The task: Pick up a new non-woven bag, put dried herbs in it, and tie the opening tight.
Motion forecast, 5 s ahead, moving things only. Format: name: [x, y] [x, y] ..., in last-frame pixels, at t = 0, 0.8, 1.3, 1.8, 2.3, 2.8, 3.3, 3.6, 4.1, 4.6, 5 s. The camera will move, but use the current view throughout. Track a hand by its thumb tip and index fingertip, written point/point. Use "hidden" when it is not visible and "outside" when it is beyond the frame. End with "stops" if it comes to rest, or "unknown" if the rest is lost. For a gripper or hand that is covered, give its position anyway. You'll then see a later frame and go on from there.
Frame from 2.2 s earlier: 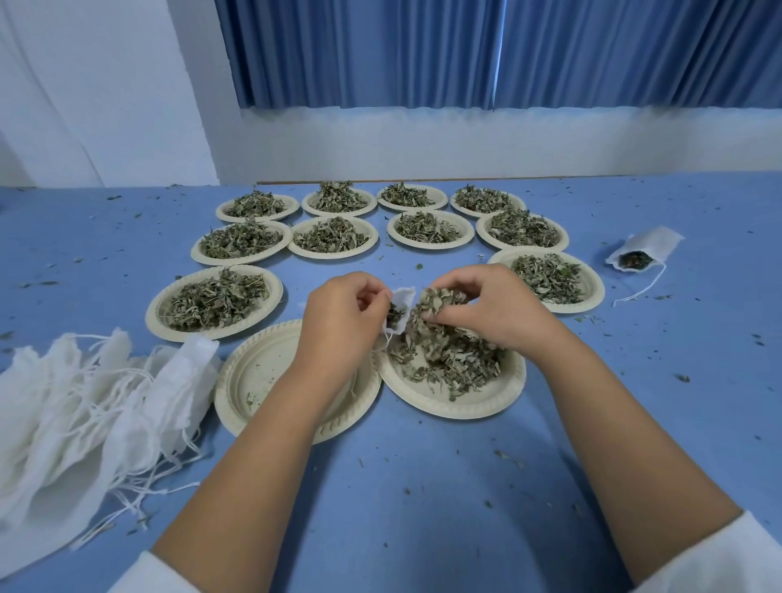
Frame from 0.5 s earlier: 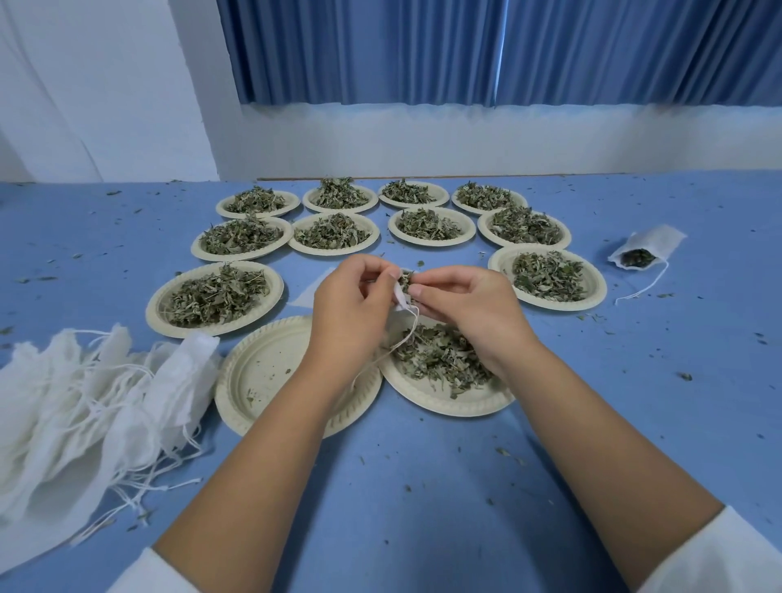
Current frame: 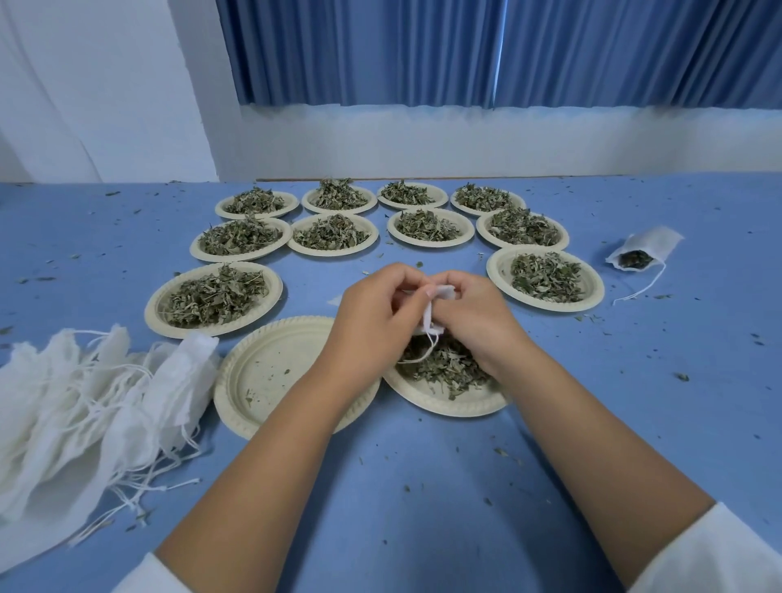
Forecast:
white non-woven drawstring bag: [430, 311] [418, 306] [395, 305] [398, 308] [401, 308] [403, 306] [400, 313] [400, 309] [399, 304] [407, 304] [401, 298]
clump of dried herbs: hidden hidden hidden [432, 346] [435, 318] [434, 271] [408, 284] [409, 291] [404, 291] hidden hidden
left hand: [430, 286]/[434, 292] [408, 277]/[412, 280] [380, 275]/[381, 277] [385, 279]/[387, 280] [387, 279]/[392, 279] [388, 274]/[396, 275] [383, 277]/[396, 276] [391, 274]/[400, 276] [385, 272]/[395, 274] [405, 275]/[417, 279] [384, 268]/[395, 272]
right hand: [414, 302]/[416, 297] [404, 296]/[413, 287] [414, 311]/[413, 293] [415, 361]/[420, 330] [420, 321]/[428, 307] [426, 269]/[447, 251] [396, 294]/[410, 286] [403, 305]/[413, 293] [416, 282]/[408, 281] [402, 308]/[392, 314] [427, 284]/[416, 285]

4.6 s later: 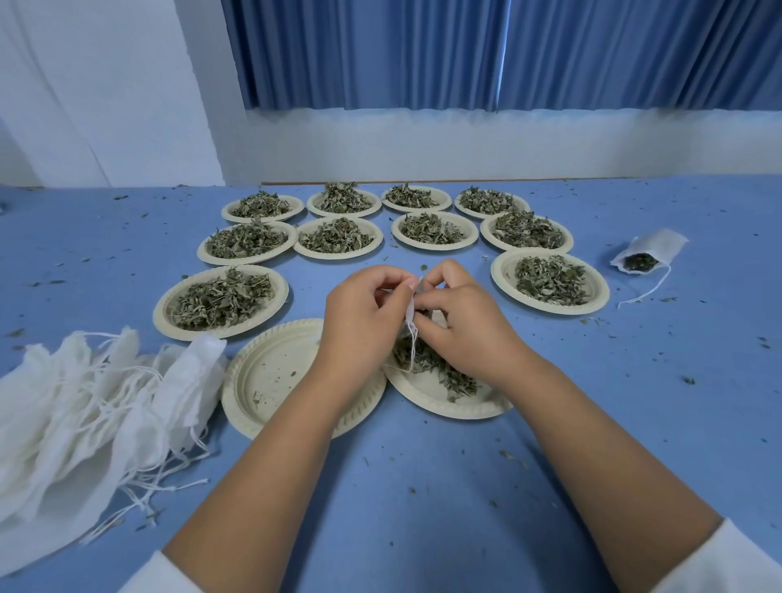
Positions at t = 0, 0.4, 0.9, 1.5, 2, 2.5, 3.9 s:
clump of dried herbs: hidden hidden hidden hidden hidden [450, 338] [424, 286]
left hand: [410, 278]/[422, 282] [389, 271]/[400, 275] [399, 277]/[407, 279] [415, 279]/[424, 279] [392, 278]/[400, 280] [395, 280]/[401, 285] [399, 269]/[410, 271]
right hand: [407, 311]/[397, 317] [432, 287]/[421, 288] [419, 302]/[427, 308] [414, 328]/[434, 353] [437, 323]/[442, 301] [432, 348]/[422, 334] [408, 287]/[430, 276]

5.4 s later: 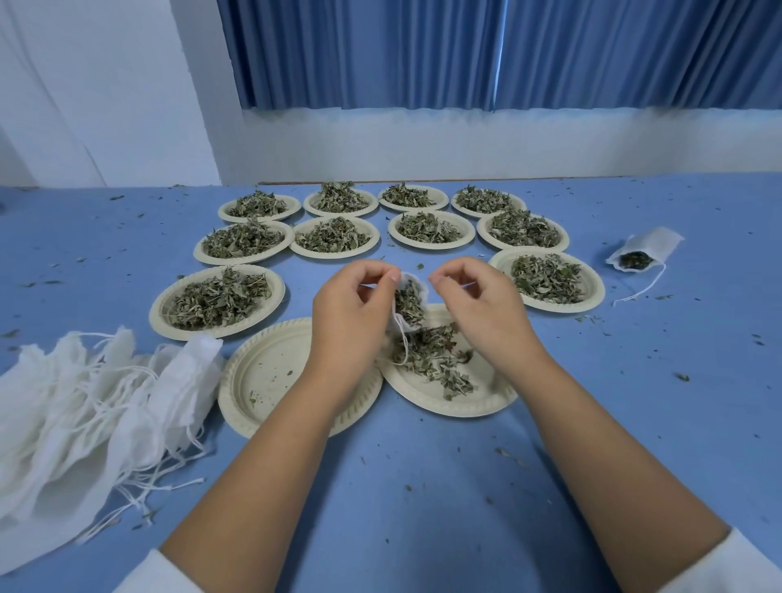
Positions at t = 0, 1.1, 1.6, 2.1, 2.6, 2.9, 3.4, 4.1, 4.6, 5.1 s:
clump of dried herbs: hidden hidden hidden hidden [428, 351] [430, 355] [417, 354] [441, 357] [443, 307] [443, 266]
left hand: [392, 271]/[403, 274] [389, 268]/[398, 271] [400, 278]/[409, 279] [379, 267]/[387, 271] [373, 267]/[381, 271] [372, 269]/[380, 273] [370, 266]/[377, 269] [371, 267]/[380, 271] [374, 267]/[382, 271] [385, 272]/[393, 273]
right hand: [433, 277]/[429, 281] [424, 278]/[437, 285] [413, 320]/[396, 329] [423, 324]/[397, 304] [439, 337]/[417, 318] [430, 382]/[409, 335] [395, 372]/[383, 341] [425, 375]/[416, 354] [428, 317]/[426, 297] [437, 277]/[452, 255]

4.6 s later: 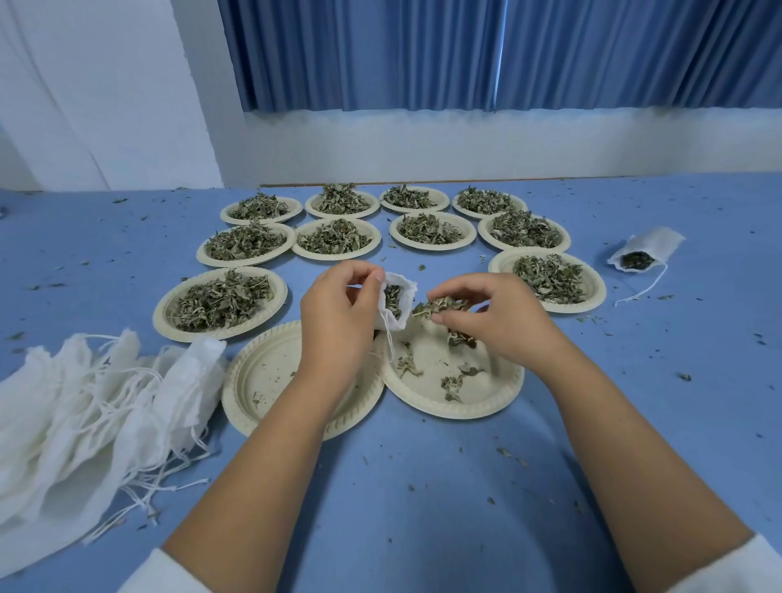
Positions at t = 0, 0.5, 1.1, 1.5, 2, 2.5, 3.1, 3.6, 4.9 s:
white non-woven drawstring bag: [396, 302] [404, 304] [414, 312] [409, 310] [406, 308] [407, 304] [412, 308] [413, 308] [399, 302]
clump of dried herbs: [445, 308] [444, 267] [427, 308] [420, 312] [410, 306] [409, 301] hidden hidden hidden
clump of dried herbs: hidden [458, 363] [458, 363] [458, 363] [458, 363] [458, 363] hidden hidden [429, 353]
left hand: [376, 269]/[383, 273] [386, 274]/[394, 274] [410, 285]/[415, 286] [400, 282]/[408, 284] [384, 274]/[393, 275] [385, 274]/[392, 275] [405, 282]/[413, 282] [407, 285]/[414, 288] [377, 273]/[388, 276]
right hand: [430, 318]/[427, 298] [438, 279]/[453, 256] [420, 316]/[415, 303] [416, 304]/[414, 299] [430, 295]/[441, 299] [412, 312]/[425, 310] [412, 309]/[403, 311] [418, 316]/[401, 324] [400, 373]/[410, 346]

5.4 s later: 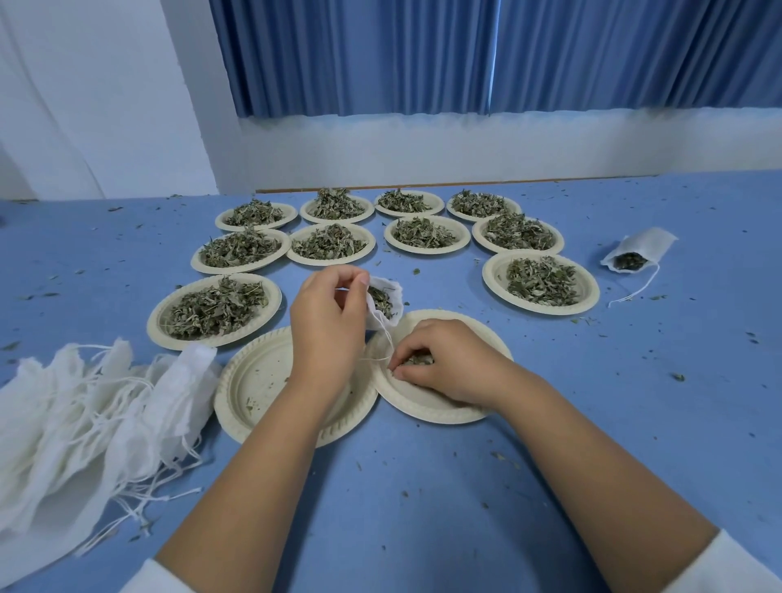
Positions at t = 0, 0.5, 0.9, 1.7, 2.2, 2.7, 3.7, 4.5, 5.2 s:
white non-woven drawstring bag: [384, 304] [402, 310] [403, 312] [400, 308] [402, 309] [398, 308] [408, 315] [402, 312] [402, 312]
clump of dried herbs: [420, 359] [454, 293] [428, 309] [412, 302] [405, 303] [398, 303] hidden hidden hidden
left hand: [360, 273]/[369, 276] [383, 281]/[392, 284] [393, 287]/[403, 288] [385, 284]/[394, 286] [391, 282]/[399, 286] [383, 280]/[392, 282] [404, 289]/[413, 288] [381, 280]/[389, 284] [381, 280]/[389, 286]
right hand: [391, 370]/[387, 366] [419, 295]/[434, 283] [399, 315]/[402, 310] [417, 309]/[410, 289] [412, 302]/[415, 300] [409, 294]/[405, 287] [404, 315]/[404, 336] [424, 384]/[403, 357] [425, 373]/[432, 381]

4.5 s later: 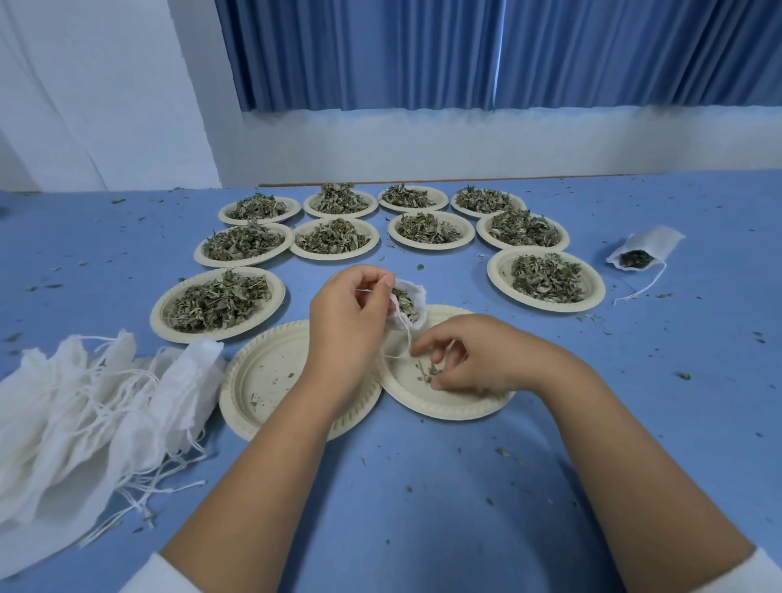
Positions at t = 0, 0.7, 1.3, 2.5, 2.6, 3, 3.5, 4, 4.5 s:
white non-woven drawstring bag: [407, 307] [407, 307] [403, 300] [404, 295] [408, 290] [463, 256] [594, 233] [689, 221] [662, 209]
white non-woven drawstring bag: [646, 248] [646, 248] [646, 248] [646, 248] [646, 248] [646, 248] [646, 248] [641, 265] [626, 264]
left hand: [386, 274]/[395, 278] [386, 275]/[394, 281] [390, 272]/[399, 275] [391, 267]/[402, 272] [389, 263]/[400, 269] [476, 291]/[441, 227] [604, 244]/[593, 239] [682, 230]/[667, 226] [642, 228]/[649, 219]
right hand: [428, 380]/[407, 353] [429, 369]/[436, 377] [412, 294]/[408, 293] [421, 322]/[395, 305] [422, 317]/[402, 300] [491, 256]/[483, 249] [629, 243]/[619, 228] [658, 248]/[653, 248] [657, 260]/[648, 248]

